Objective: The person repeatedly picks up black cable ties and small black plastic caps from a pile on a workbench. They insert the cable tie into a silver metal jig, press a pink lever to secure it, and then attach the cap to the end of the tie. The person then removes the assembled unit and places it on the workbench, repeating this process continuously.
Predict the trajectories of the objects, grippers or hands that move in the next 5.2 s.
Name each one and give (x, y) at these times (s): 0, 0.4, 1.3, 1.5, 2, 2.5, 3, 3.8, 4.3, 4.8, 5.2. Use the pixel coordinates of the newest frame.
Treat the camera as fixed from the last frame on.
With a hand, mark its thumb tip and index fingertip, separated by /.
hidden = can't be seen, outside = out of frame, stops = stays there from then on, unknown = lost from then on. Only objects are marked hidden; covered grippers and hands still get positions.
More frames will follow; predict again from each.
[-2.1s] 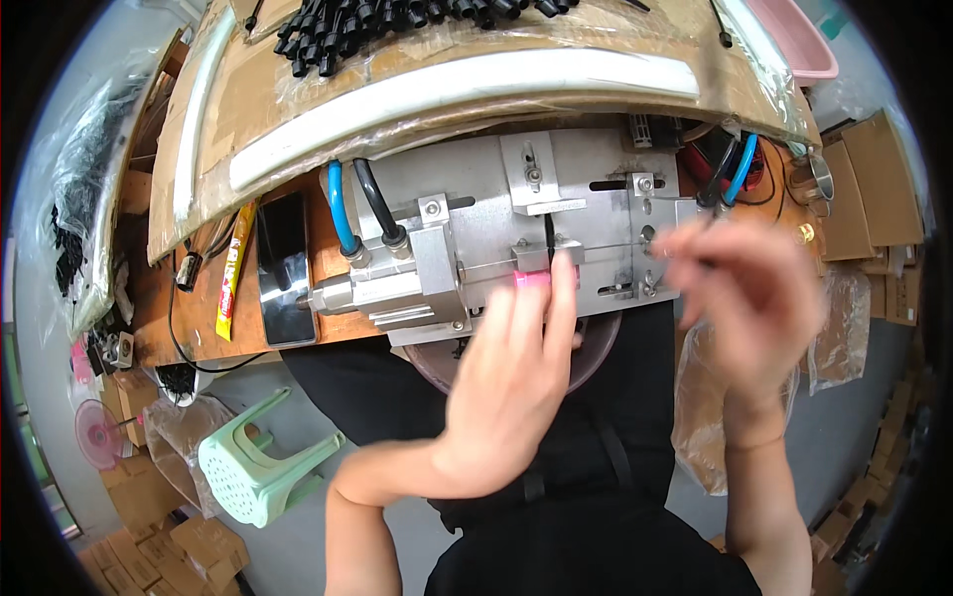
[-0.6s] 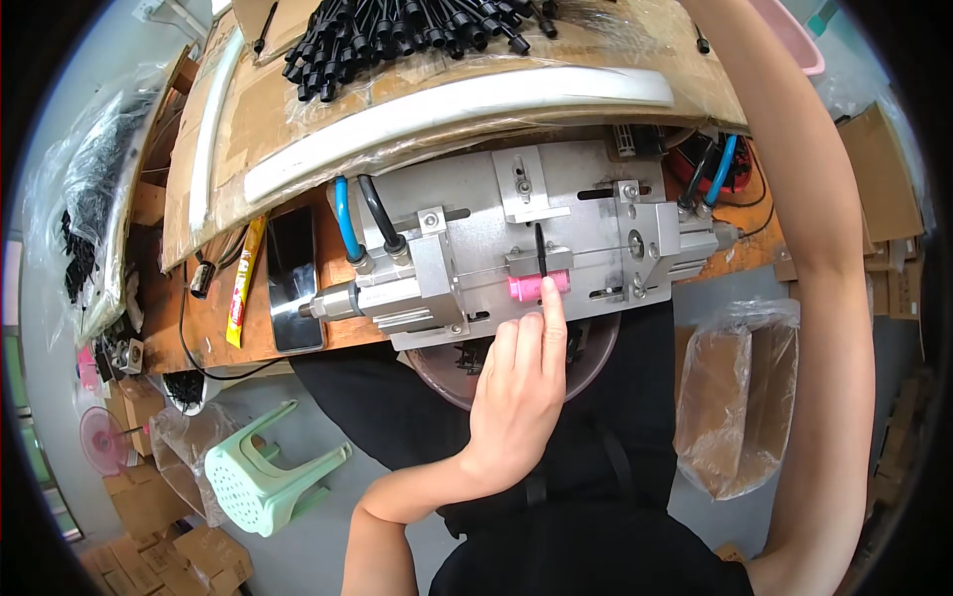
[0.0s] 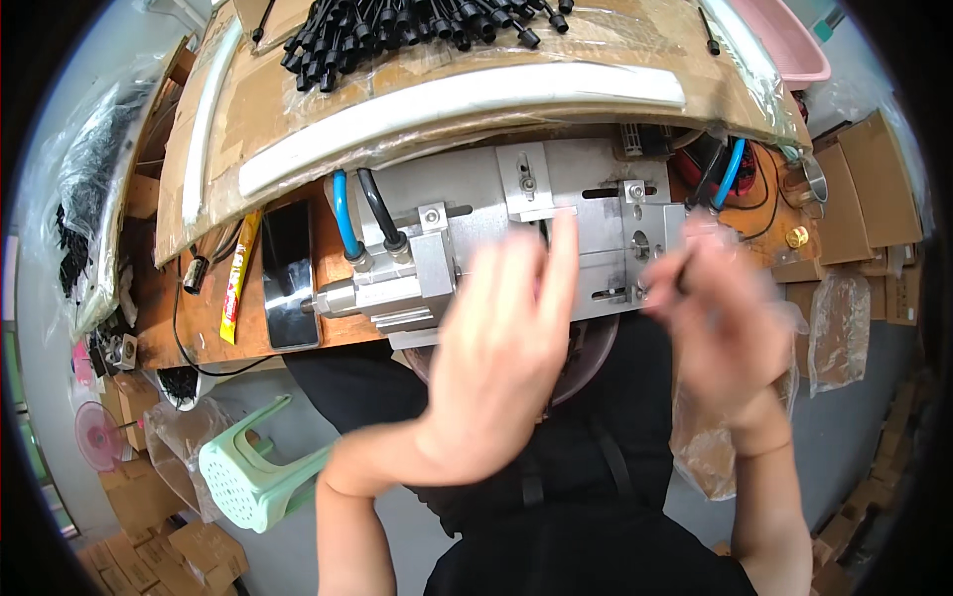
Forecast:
black capped plastic tie: (688, 265) (556, 276) hidden hidden hidden hidden hidden hidden hidden hidden hidden
black capped plastic tie: hidden hidden hidden (726, 153) (556, 275) hidden hidden hidden hidden hidden hidden
black capped plastic tie: hidden hidden hidden hidden hidden hidden hidden (549, 269) (551, 248) hidden hidden
black capped plastic tie: hidden hidden hidden hidden hidden hidden hidden hidden hidden (461, 69) (536, 260)
black capped plastic tie: hidden hidden hidden hidden hidden hidden hidden hidden hidden outside (614, 66)
left hand: (542, 291)/(566, 202) outside (539, 350)/(560, 276) (534, 346)/(557, 270) (485, 22)/(469, 9) (536, 353)/(552, 289) (515, 231)/(523, 141) (535, 364)/(553, 297) (545, 314)/(565, 234) (457, 85)/(468, 56) (512, 360)/(538, 277)
right hand: (669, 277)/(682, 204) (557, 341)/(556, 280) (730, 17)/outside (665, 260)/(688, 202) (556, 348)/(555, 285) outside (616, 329)/(619, 286) (610, 338)/(634, 273) (663, 244)/(673, 192) outside unknown

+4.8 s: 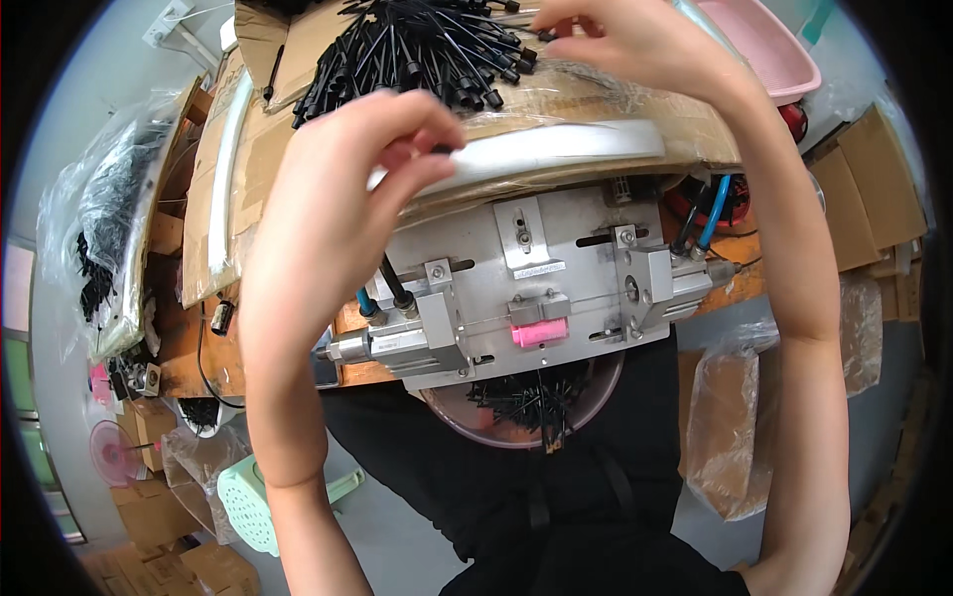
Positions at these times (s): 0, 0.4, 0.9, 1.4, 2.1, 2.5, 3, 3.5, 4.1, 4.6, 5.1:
black capped plastic tie: (442, 149) (524, 311) (527, 301) hidden hidden hidden hidden hidden hidden hidden hidden
black capped plastic tie: (521, 30) (580, 127) (650, 322) (545, 322) hidden hidden hidden hidden hidden hidden hidden
black capped plastic tie: hidden hidden hidden hidden hidden hidden hidden (488, 231) (532, 305) hidden hidden
black capped plastic tie: hidden hidden hidden hidden hidden hidden (578, 14) (728, 42) (679, 242) (546, 320) hidden
left hand: (439, 164)/(447, 136) (509, 400)/(524, 328) (524, 375)/(536, 303) (485, 108)/(482, 87) (536, 393)/(543, 325) (493, 68)/(482, 48) (438, 60)/(436, 38) (475, 336)/(491, 277) (525, 396)/(532, 322) (485, 391)/(487, 307) (443, 95)/(434, 78)
right hand: (555, 51)/(554, 31) outside (632, 338)/(647, 293) (550, 381)/(543, 332) (619, 347)/(634, 289) (518, 47)/(529, 25) (627, 21)/(619, 7) (743, 44)/(711, 42) (643, 325)/(658, 288) (547, 383)/(542, 328) (582, 66)/(584, 47)

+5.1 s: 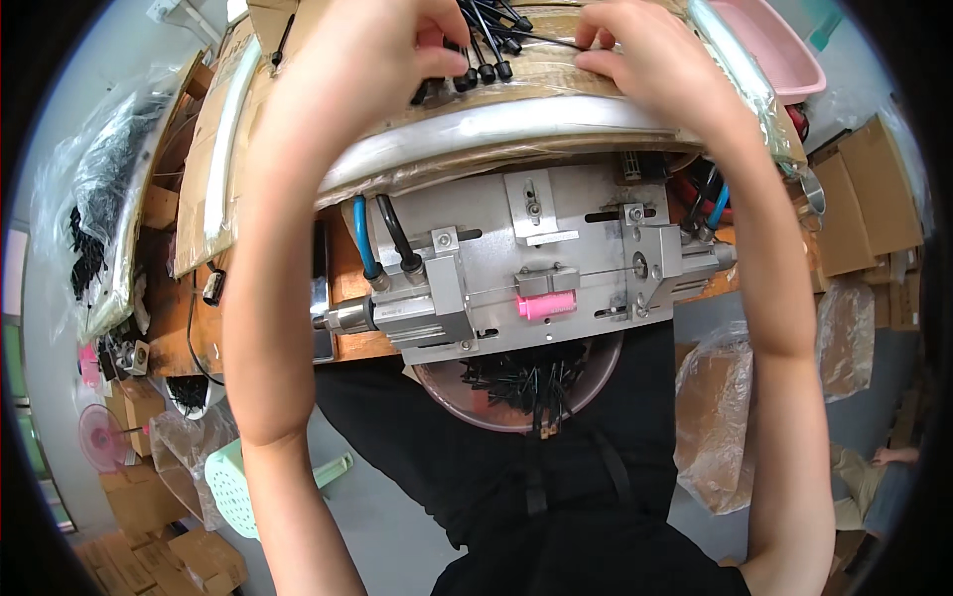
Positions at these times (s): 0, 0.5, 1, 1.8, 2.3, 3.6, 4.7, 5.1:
black capped plastic tie: (551, 40) hidden hidden (758, 93) (554, 309) hidden hidden hidden
black capped plastic tie: hidden hidden hidden (546, 277) (540, 345) hidden hidden hidden
black capped plastic tie: hidden hidden hidden hidden hidden (718, 49) (528, 311) hidden
black capped plastic tie: hidden (566, 57) (566, 57) (566, 57) (566, 57) (566, 57) (566, 57) (553, 40)
left hand: (451, 65)/(443, 48) (429, 109)/(433, 84) (464, 42)/(458, 33) (530, 372)/(545, 299) (453, 122)/(455, 83) (534, 362)/(543, 298) (471, 332)/(479, 258) (457, 61)/(441, 47)
right hand: (590, 46)/(592, 28) outside outside (810, 154)/(774, 108) (556, 369)/(559, 313) (741, 67)/(712, 36) (621, 370)/(623, 304) (578, 65)/(569, 51)

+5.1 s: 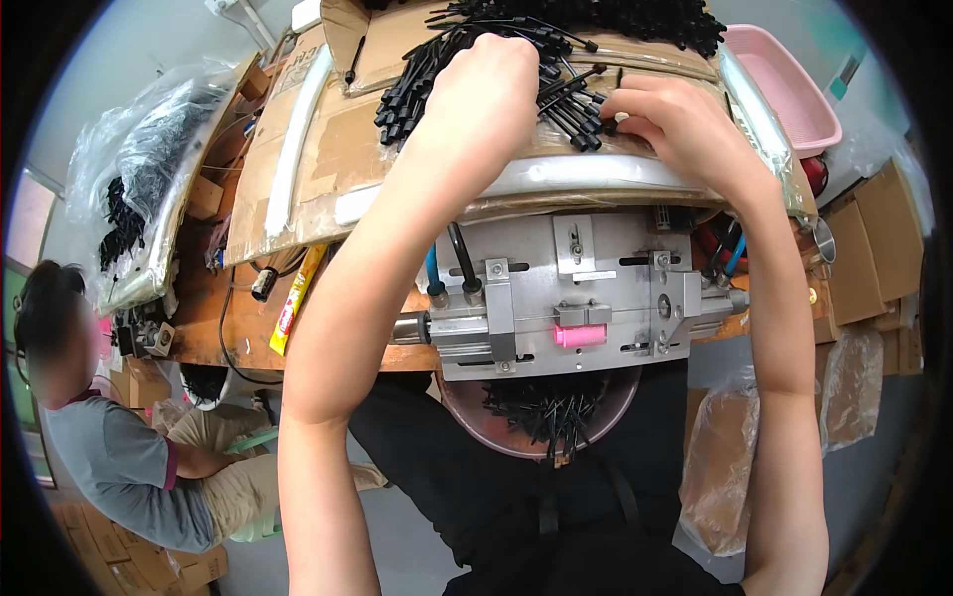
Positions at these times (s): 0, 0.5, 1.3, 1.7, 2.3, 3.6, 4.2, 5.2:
black capped plastic tie: (615, 98) (654, 148) (720, 264) (585, 329) hidden hidden hidden hidden
black capped plastic tie: hidden hidden hidden hidden hidden (810, 140) (742, 238) (738, 267)
left hand: (529, 106)/(516, 91) (523, 30)/(512, 26) (579, 388)/(583, 327) (555, 413)/(553, 348) (458, 135)/(472, 108) (563, 395)/(588, 335) (576, 411)/(606, 358) (563, 405)/(585, 345)
right hand: (634, 124)/(627, 109) (749, 73)/(727, 51) (688, 345)/(712, 300) (579, 389)/(585, 333) (535, 123)/(512, 108) (846, 219)/(822, 168) (744, 314)/(742, 279) (748, 353)/(737, 325)

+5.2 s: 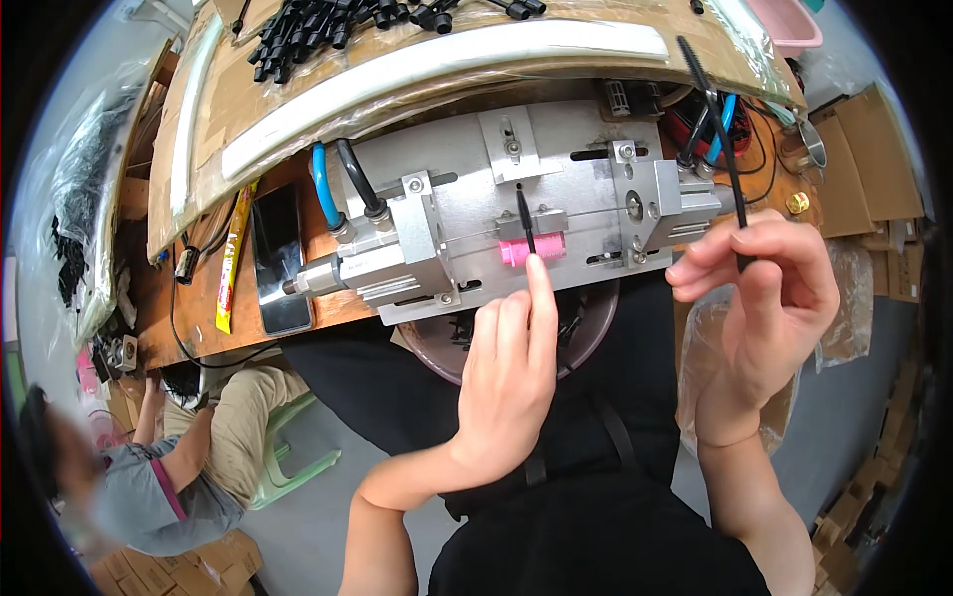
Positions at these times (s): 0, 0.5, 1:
black capped plastic tie: (725, 142) (698, 204) (536, 245)
left hand: (525, 338)/(536, 263) (524, 324)/(530, 242) (495, 366)/(485, 285)
right hand: (757, 260)/(734, 222) (638, 299)/(660, 259) (535, 313)/(536, 247)

